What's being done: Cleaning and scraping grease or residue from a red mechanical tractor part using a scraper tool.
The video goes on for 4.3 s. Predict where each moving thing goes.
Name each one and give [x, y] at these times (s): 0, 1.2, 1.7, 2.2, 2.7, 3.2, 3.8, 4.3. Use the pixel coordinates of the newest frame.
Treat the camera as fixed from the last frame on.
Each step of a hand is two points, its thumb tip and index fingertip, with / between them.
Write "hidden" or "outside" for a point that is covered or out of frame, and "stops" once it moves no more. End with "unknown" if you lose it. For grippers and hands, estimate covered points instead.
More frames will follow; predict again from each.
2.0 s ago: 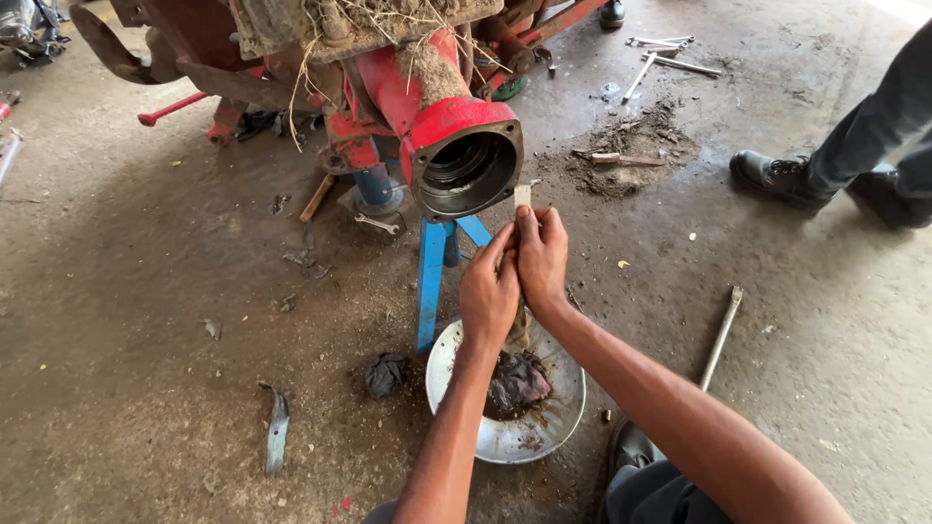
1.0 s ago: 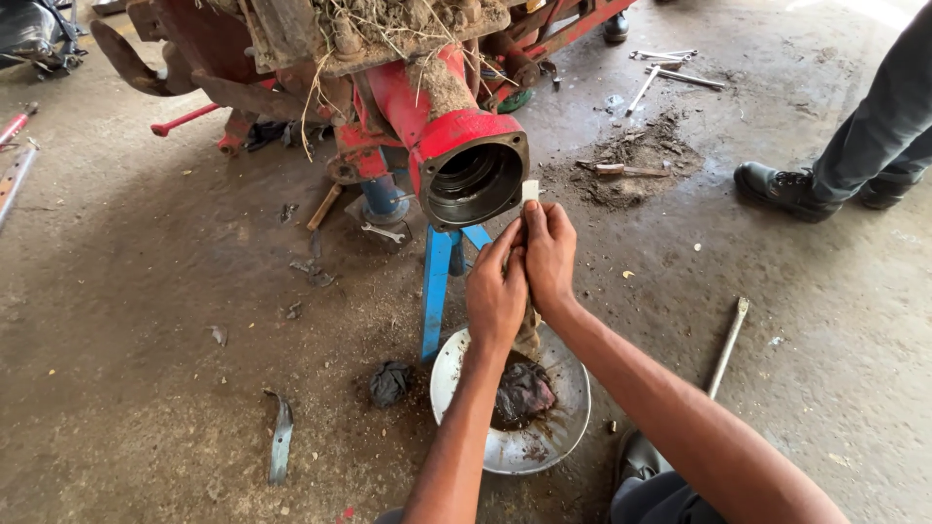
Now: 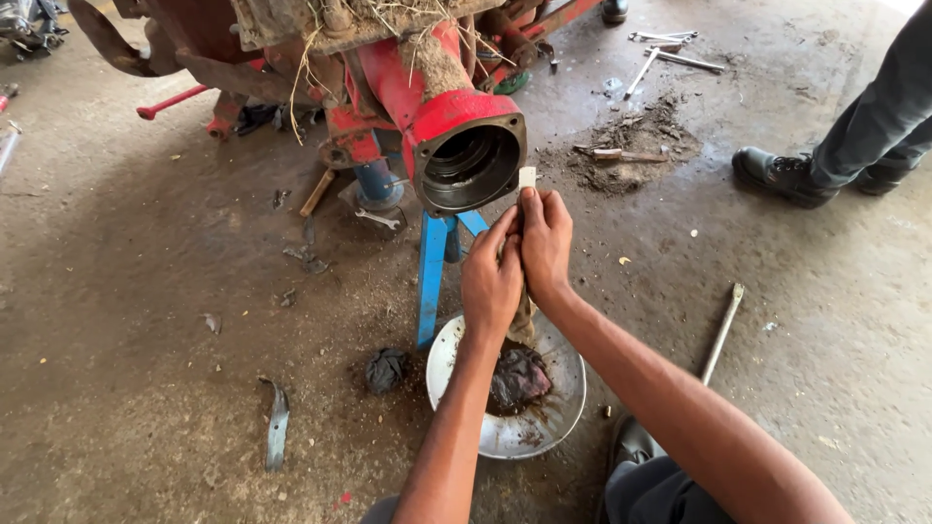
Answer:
flat metal scraper blade: [527, 179] [511, 200] [486, 206] [459, 212] [502, 199] [486, 231] [504, 182] [491, 174]
dirty yellowish rag: [523, 320] [509, 331] [508, 317] [498, 309] [498, 302] [492, 285] stops
left hand: [513, 237]/[513, 207] [507, 245]/[504, 221] [507, 243]/[500, 222] [475, 241]/[474, 221] [483, 230]/[490, 220] [464, 224]/[471, 230] [468, 224]/[474, 223] [470, 224]/[474, 223]
right hand: [528, 191]/[522, 211] [514, 209]/[508, 225] [517, 208]/[523, 213] [469, 220]/[479, 214] [503, 209]/[503, 186] [490, 243]/[476, 215] [522, 194]/[513, 173] [521, 176]/[507, 168]

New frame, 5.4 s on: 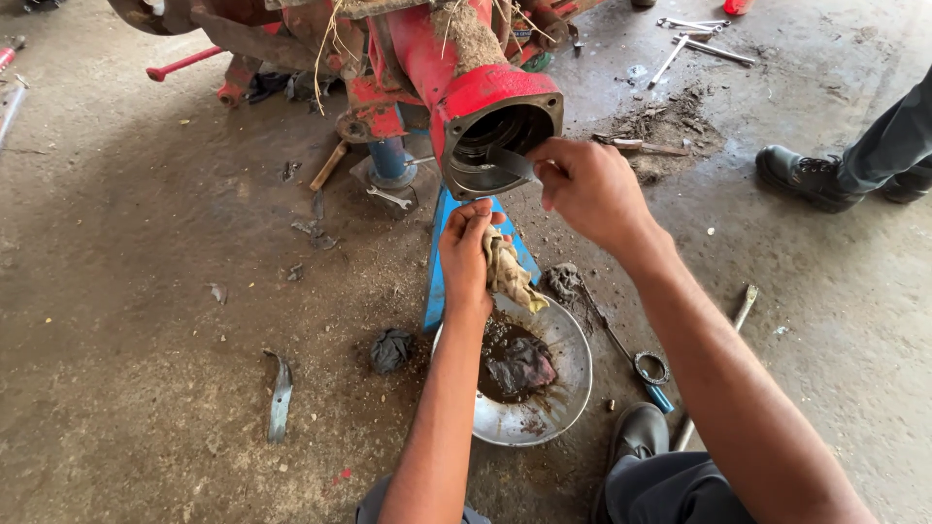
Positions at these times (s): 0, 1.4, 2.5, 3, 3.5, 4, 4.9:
flat metal scraper blade: [520, 166] [522, 199] [496, 252] [507, 233] [498, 203] [475, 259] [471, 256]
dirty yellowish rag: [508, 271] [506, 263] [483, 266] [479, 263] [483, 280] [500, 290] [469, 163]
left hand: [484, 208]/[489, 206] [470, 212]/[475, 209] [438, 229]/[445, 204] [429, 220]/[442, 195] [439, 211]/[464, 214] [444, 228]/[467, 247] [453, 221]/[470, 244]
right hand: [546, 166]/[536, 156] [547, 204]/[531, 198] [514, 257]/[500, 256] [538, 233]/[533, 240] [536, 214]/[531, 215] [508, 268]/[494, 257] [493, 157]/[466, 135]

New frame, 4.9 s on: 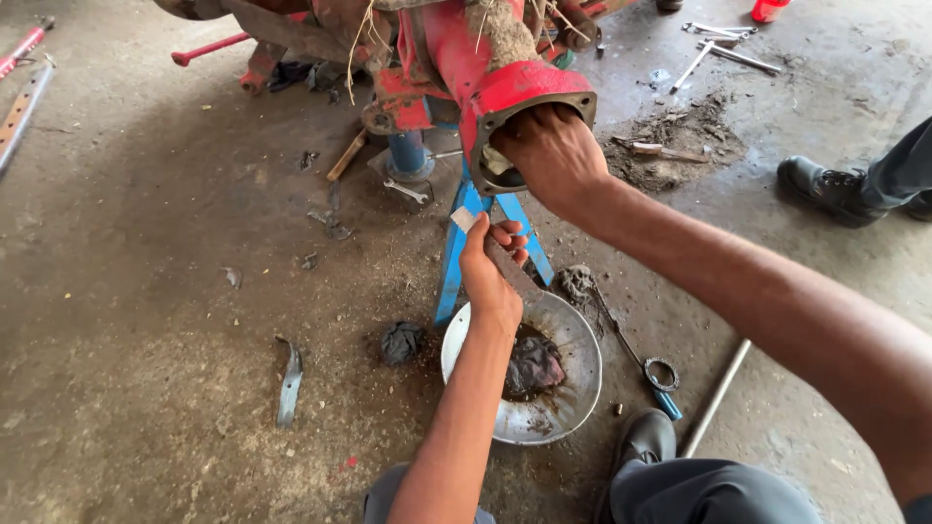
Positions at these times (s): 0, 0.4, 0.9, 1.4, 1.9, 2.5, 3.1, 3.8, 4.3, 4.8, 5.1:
flat metal scraper blade: [495, 253] [495, 248] [487, 247] [488, 246] [489, 247] [470, 244] [525, 255] [575, 205] [591, 211] stops
dirty yellowish rag: [498, 160] [490, 153] [574, 201] [513, 166] [511, 177] [526, 198] [533, 287] [547, 276] [538, 272] [534, 270] [531, 269]
left hand: [479, 217]/[496, 241] [478, 212]/[494, 236] [467, 209]/[485, 233] [468, 210]/[485, 233] [468, 212]/[486, 233] [445, 208]/[465, 230] [487, 213]/[536, 218] [511, 203]/[537, 219] [517, 210]/[524, 219] [515, 206]/[522, 215] [503, 204]/[511, 216]
right hand: [523, 155]/[497, 132] [510, 167]/[493, 140] [580, 167]/[597, 178] [526, 186]/[510, 147] [521, 172]/[504, 160] [549, 191]/[528, 177] [546, 252]/[531, 243] [579, 215]/[565, 211] [594, 207]/[577, 204] stops

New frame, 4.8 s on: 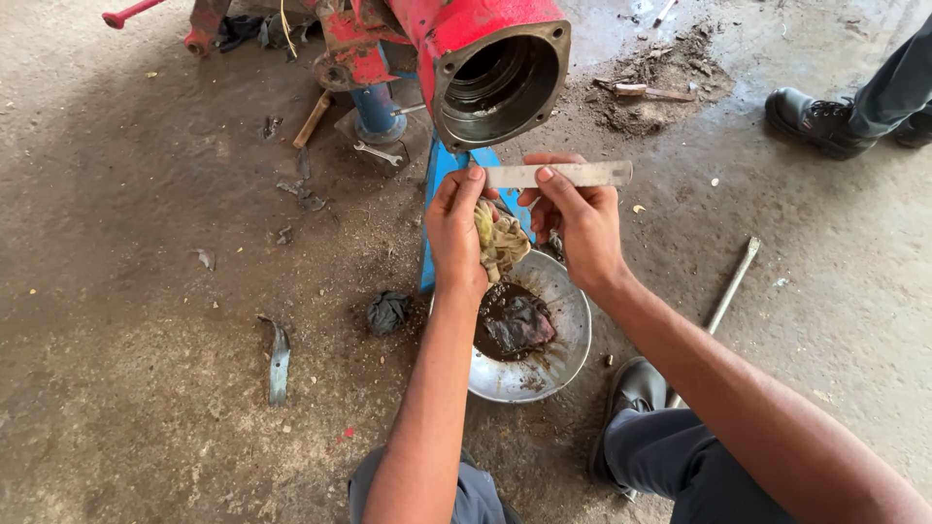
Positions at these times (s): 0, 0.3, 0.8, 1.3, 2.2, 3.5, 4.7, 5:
flat metal scraper blade: [553, 176] [553, 175] [556, 180] [557, 148] [603, 106] [611, 110] [615, 120] [613, 113]
dirty yellowish rag: [499, 240] [497, 239] [499, 241] [502, 240] [516, 231] [517, 234] [525, 233] hidden
left hand: [474, 171]/[483, 180] [461, 169]/[472, 182] [462, 169]/[474, 184] [477, 178]/[489, 172] [493, 166]/[502, 160] [495, 167]/[502, 163] [514, 168]/[511, 139] [530, 180]/[500, 130]
right hand: [548, 171]/[532, 160] [552, 168]/[536, 159] [549, 179]/[540, 160] [549, 159]/[544, 120] [595, 106]/[596, 114] [596, 108]/[594, 114] [590, 112]/[588, 110] [586, 110]/[589, 107]

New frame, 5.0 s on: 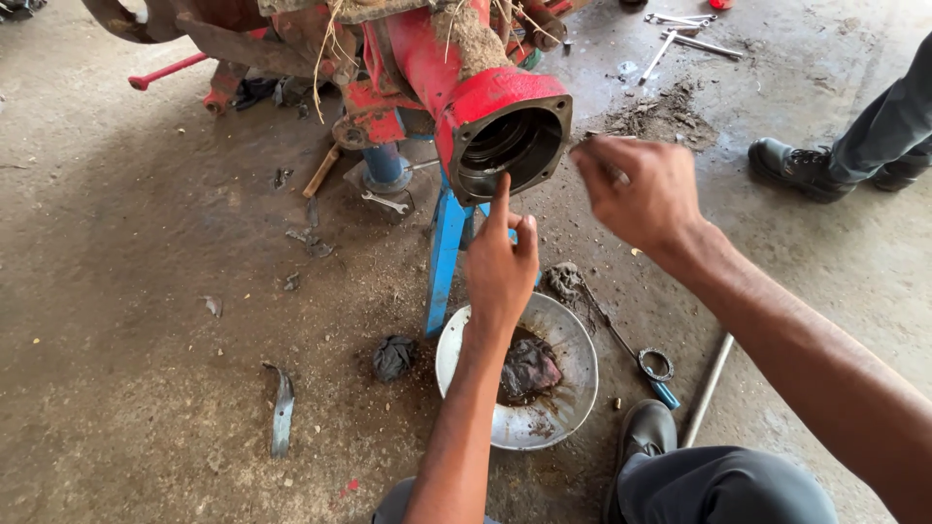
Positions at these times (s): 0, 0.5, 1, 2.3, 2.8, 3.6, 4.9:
flat metal scraper blade: [603, 160] [597, 153] [594, 144] [590, 123] [590, 139] [598, 134] [571, 240]
left hand: [529, 220]/[500, 175] [534, 227]/[505, 184] [534, 228]/[508, 182] [534, 228]/[510, 181] [531, 229]/[509, 181] [532, 228]/[512, 180] [477, 205]/[473, 181]
right hand: [578, 157]/[581, 155] [586, 158]/[585, 153] [583, 146]/[585, 144] [587, 139]/[581, 139] [586, 141]/[581, 140] [590, 143]/[587, 144] [565, 240]/[548, 262]

